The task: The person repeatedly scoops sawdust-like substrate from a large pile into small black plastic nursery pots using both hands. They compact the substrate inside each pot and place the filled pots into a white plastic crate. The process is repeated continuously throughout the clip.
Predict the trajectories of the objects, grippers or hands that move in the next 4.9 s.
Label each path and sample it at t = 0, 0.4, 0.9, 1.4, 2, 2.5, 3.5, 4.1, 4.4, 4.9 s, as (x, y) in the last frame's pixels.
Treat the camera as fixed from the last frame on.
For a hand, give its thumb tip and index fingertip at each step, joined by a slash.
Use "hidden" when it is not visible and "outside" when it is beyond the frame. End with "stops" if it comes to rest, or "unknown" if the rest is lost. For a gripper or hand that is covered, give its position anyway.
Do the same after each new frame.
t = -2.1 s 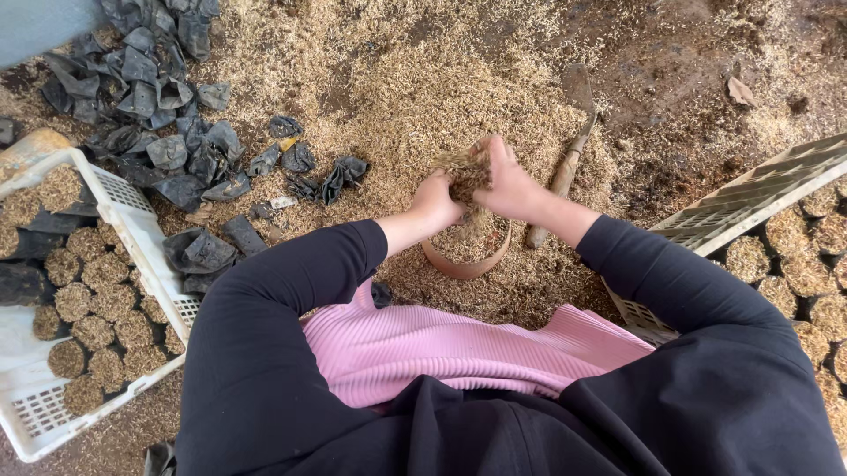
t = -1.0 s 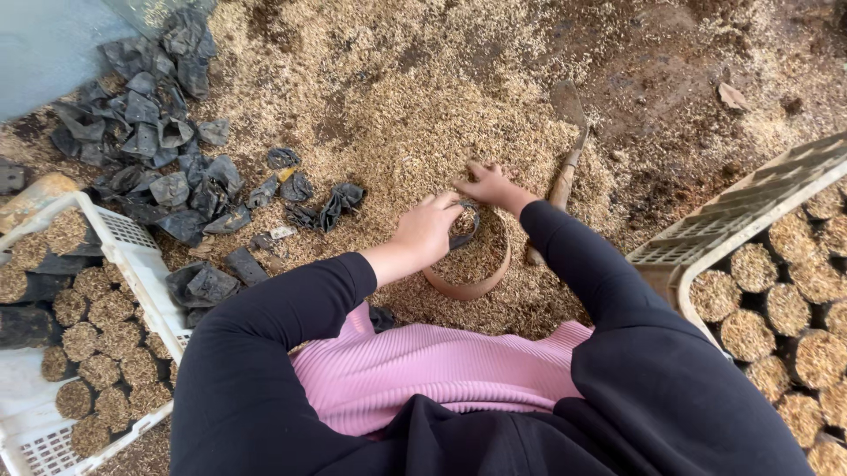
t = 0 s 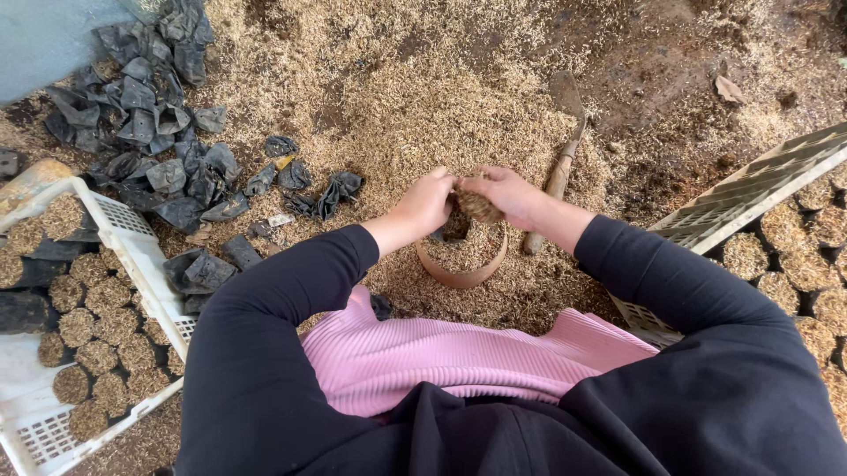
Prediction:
black plastic nursery pot with substrate: (453, 222) (447, 222) (451, 226) (439, 226) (452, 221) (445, 227) (448, 224) (444, 228) (443, 230) (434, 225)
left hand: (443, 205)/(454, 194) (433, 198)/(442, 188) (442, 210)/(431, 196) (432, 204)/(432, 207) (453, 247)/(455, 225) (431, 210)/(450, 196) (435, 204)/(441, 207) (424, 216)/(441, 198) (425, 216)/(441, 204) (424, 223)/(440, 203)
right hand: (464, 181)/(461, 184) (472, 220)/(463, 193) (472, 219)/(461, 204) (456, 238)/(445, 236) (474, 265)/(476, 225) (467, 227)/(460, 209) (455, 185)/(461, 175) (461, 223)/(447, 209) (456, 226)/(442, 220) (452, 242)/(438, 235)

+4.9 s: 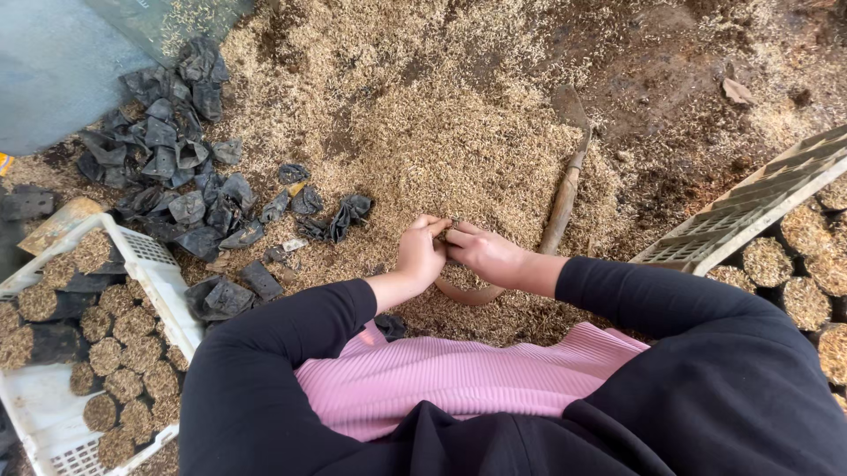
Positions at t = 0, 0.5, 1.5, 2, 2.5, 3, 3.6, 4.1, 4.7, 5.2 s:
black plastic nursery pot with substrate: (445, 243) (450, 244) (464, 240) (455, 242) (456, 244) (455, 240) (453, 245) (465, 240) (462, 239) (463, 247)
left hand: (435, 242)/(450, 221) (436, 243)/(446, 228) (454, 220)/(454, 218) (448, 217)/(447, 219) (439, 232)/(439, 231) (441, 225)/(440, 226) (438, 232)/(436, 231) (453, 240)/(444, 235) (444, 233)/(427, 237) (448, 243)/(449, 257)
right hand: (463, 260)/(450, 253) (459, 248)/(447, 246) (492, 278)/(478, 271) (460, 239)/(458, 232) (471, 243)/(462, 234) (463, 235)/(456, 222) (470, 253)/(454, 249) (484, 191)/(474, 189) (472, 202)/(462, 197) (474, 239)/(460, 237)

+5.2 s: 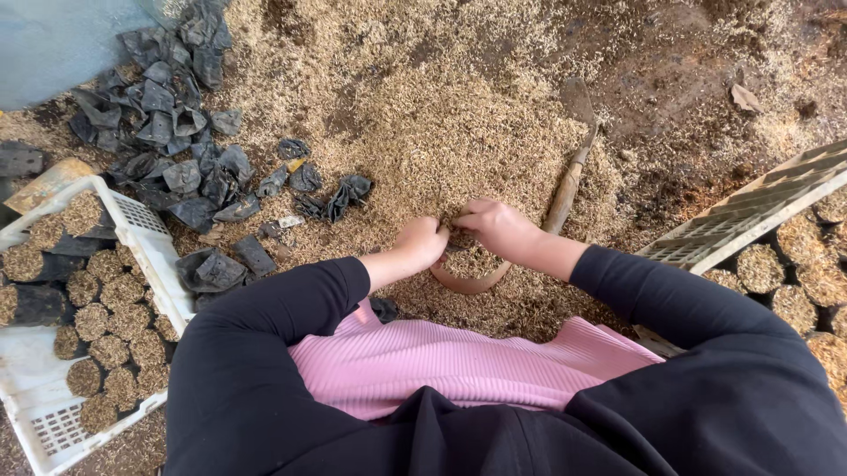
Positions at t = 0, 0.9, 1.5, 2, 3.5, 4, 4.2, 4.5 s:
left hand: (444, 230)/(445, 244) (440, 216)/(439, 226) (445, 219)/(444, 232) (451, 239)/(462, 246) (451, 253)/(466, 241) (450, 236)/(463, 230) (457, 242)/(459, 234) (454, 213)/(439, 205)
right hand: (472, 228)/(457, 224) (468, 224)/(450, 219) (466, 246)/(449, 242) (465, 223)/(458, 216) (482, 260)/(486, 225) (486, 284)/(434, 275) (496, 266)/(473, 261) (490, 236)/(477, 219)

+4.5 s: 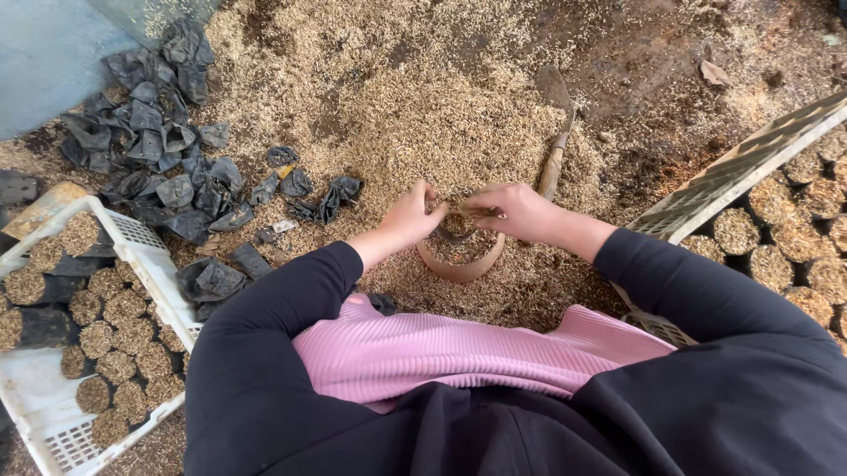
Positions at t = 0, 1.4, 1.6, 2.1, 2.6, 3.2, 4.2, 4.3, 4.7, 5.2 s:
black plastic nursery pot with substrate: (457, 223) (454, 228) (445, 224) (475, 193) (647, 238) outside hidden hidden hidden hidden
crumpled black plastic nursery bag: (332, 201) (332, 201) (332, 201) (332, 201) (332, 201) (332, 201) (332, 201) (332, 201) (347, 205) (440, 188)
left hand: (444, 207)/(429, 200) (443, 215)/(440, 210) (430, 213)/(427, 215) (467, 178)/(465, 167) (425, 215)/(431, 210) (428, 209)/(437, 207) (284, 224)/(270, 213) (304, 225)/(290, 204) (357, 205)/(349, 194) (445, 167)/(437, 182)
right hand: (480, 225)/(467, 210) (459, 208)/(460, 203) (446, 213)/(448, 215) (486, 181)/(485, 188) unknown

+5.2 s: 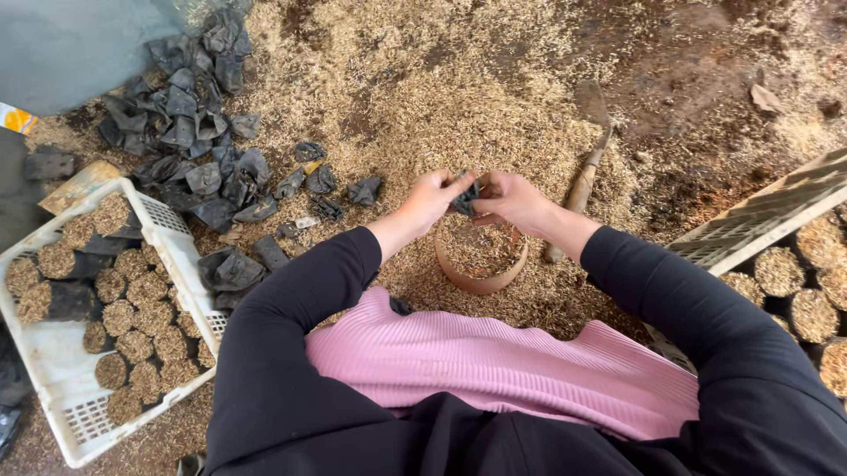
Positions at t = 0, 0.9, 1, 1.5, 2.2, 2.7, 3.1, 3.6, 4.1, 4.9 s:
crumpled black plastic nursery bag: (464, 197) (479, 196) (478, 199) (487, 211) (470, 200) (459, 189) (451, 189) (442, 190) (361, 198) (402, 258)
left hand: (471, 175)/(461, 190) (467, 193)/(454, 197) (463, 196)/(448, 195) (481, 208)/(472, 207) (456, 215)/(448, 206) (445, 202)/(446, 186) (436, 206)/(427, 191) (423, 207)/(418, 203) (341, 207)/(336, 200) (290, 256)/(278, 252)
right hand: (473, 201)/(470, 189) (500, 187)/(495, 187) (497, 188)/(492, 190) (491, 197)/(485, 201) (487, 207)/(483, 186) (475, 191)/(474, 169) (470, 188)/(469, 167) (448, 195)/(457, 175) (431, 258)/(429, 249) (423, 259)/(401, 246)

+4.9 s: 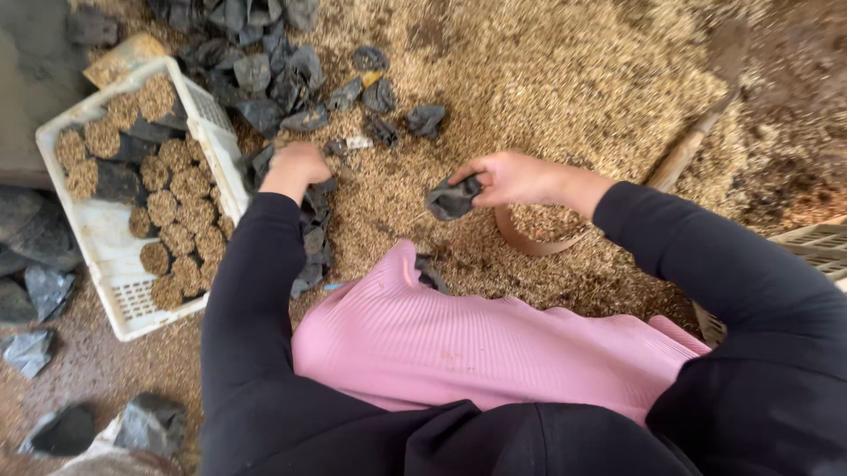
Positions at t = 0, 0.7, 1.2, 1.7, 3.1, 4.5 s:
crumpled black plastic nursery bag: (453, 198) (492, 145) (326, 174) (326, 174) (326, 174) hidden
flat black plastic nursery bag: hidden hidden hidden hidden (436, 189) (614, 82)
left hand: (333, 172)/(320, 165) (475, 144)/(475, 132) (423, 271)/(429, 236) (362, 187)/(354, 176) (411, 180)/(411, 179) (576, 86)/(570, 76)
right hand: (475, 203)/(454, 184) (601, 183)/(590, 170) (660, 289)/(649, 269) (678, 265)/(668, 245) (632, 248)/(618, 231) (603, 95)/(630, 76)

